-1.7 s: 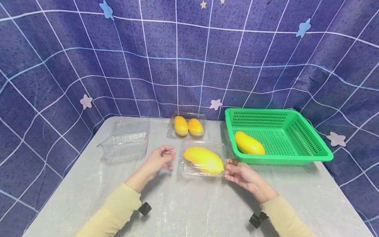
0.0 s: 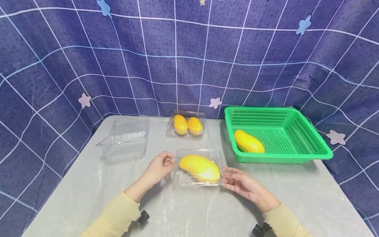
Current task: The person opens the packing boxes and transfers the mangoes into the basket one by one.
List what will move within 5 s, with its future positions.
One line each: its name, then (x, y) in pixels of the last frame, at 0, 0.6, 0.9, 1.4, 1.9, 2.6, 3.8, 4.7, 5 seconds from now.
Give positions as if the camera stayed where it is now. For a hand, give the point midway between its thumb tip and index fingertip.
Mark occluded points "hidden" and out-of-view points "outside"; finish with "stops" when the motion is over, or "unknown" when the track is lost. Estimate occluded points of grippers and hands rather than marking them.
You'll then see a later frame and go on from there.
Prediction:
left hand: (171, 162) (190, 170) (203, 178) (210, 184) (210, 186) (210, 185) (214, 184) (216, 182) (216, 181)

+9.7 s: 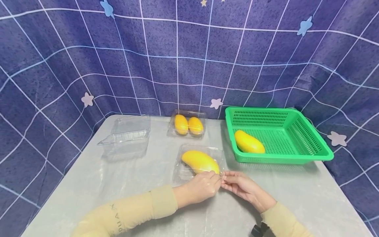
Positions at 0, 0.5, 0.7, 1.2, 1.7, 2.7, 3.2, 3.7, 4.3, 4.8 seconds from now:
clear plastic clamshell box: (200, 164) (199, 164) (200, 164) (201, 163) (200, 160) (202, 156) (202, 153) (202, 150) stops
right hand: (218, 178) (219, 177) (218, 176) (217, 177) (218, 176) (223, 167) (208, 164) (198, 165) stops

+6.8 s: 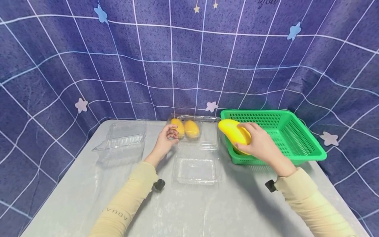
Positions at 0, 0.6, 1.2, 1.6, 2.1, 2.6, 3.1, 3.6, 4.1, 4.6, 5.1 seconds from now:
large yellow mango: (236, 134) (246, 128) (256, 127) (260, 131) (260, 136) (259, 140) (259, 141) (264, 144) stops
left hand: (174, 134) (173, 134) (173, 134) (173, 135) (172, 134) (172, 134) (171, 135) (170, 142) (170, 150) (170, 157) (171, 161)
right hand: (233, 135) (245, 131) (254, 130) (259, 134) (258, 138) (257, 142) (256, 143) (256, 135) (237, 150) (220, 167) (217, 169)

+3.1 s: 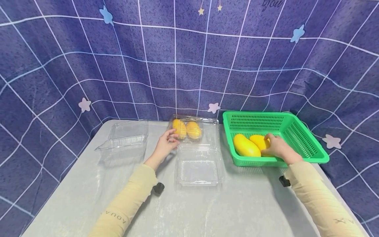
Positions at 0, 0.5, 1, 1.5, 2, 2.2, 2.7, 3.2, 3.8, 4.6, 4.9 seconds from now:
clear plastic clamshell box: (198, 152) (199, 152) (199, 152) (199, 152) (199, 153) (198, 153) (195, 152) (185, 141) (166, 135) (133, 125) (124, 127)
left hand: (174, 136) (172, 143) (172, 151) (172, 157) (173, 161) (172, 161) (167, 158) (156, 149) (135, 138) (100, 125) (93, 124)
right hand: (258, 145) (258, 136) (240, 151) (222, 169) (219, 170) (219, 171) (217, 167) (209, 156) (192, 145) (193, 147) (198, 146)

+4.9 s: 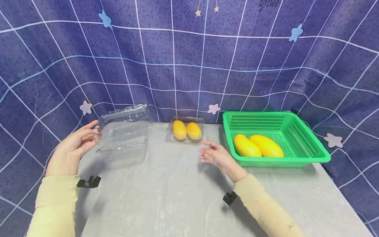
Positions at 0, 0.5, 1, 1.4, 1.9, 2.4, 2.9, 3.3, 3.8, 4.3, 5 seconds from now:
clear plastic clamshell box: (124, 129) (120, 132) (124, 137) (125, 142) (124, 144) stops
clear box with two small mangoes: (187, 130) (187, 130) (187, 130) (186, 130) (186, 130) (189, 132) (191, 135) (193, 137) (194, 140) (196, 143) (198, 149)
left hand: (93, 127) (89, 129) (94, 132) (96, 136) (97, 138) (92, 136) (89, 132) (102, 131) (129, 139) (149, 148) (164, 155)
right hand: (198, 147) (202, 144) (199, 139) (196, 137) (195, 138) (198, 140) (201, 143) (204, 146) (206, 149) (210, 154) (214, 160)

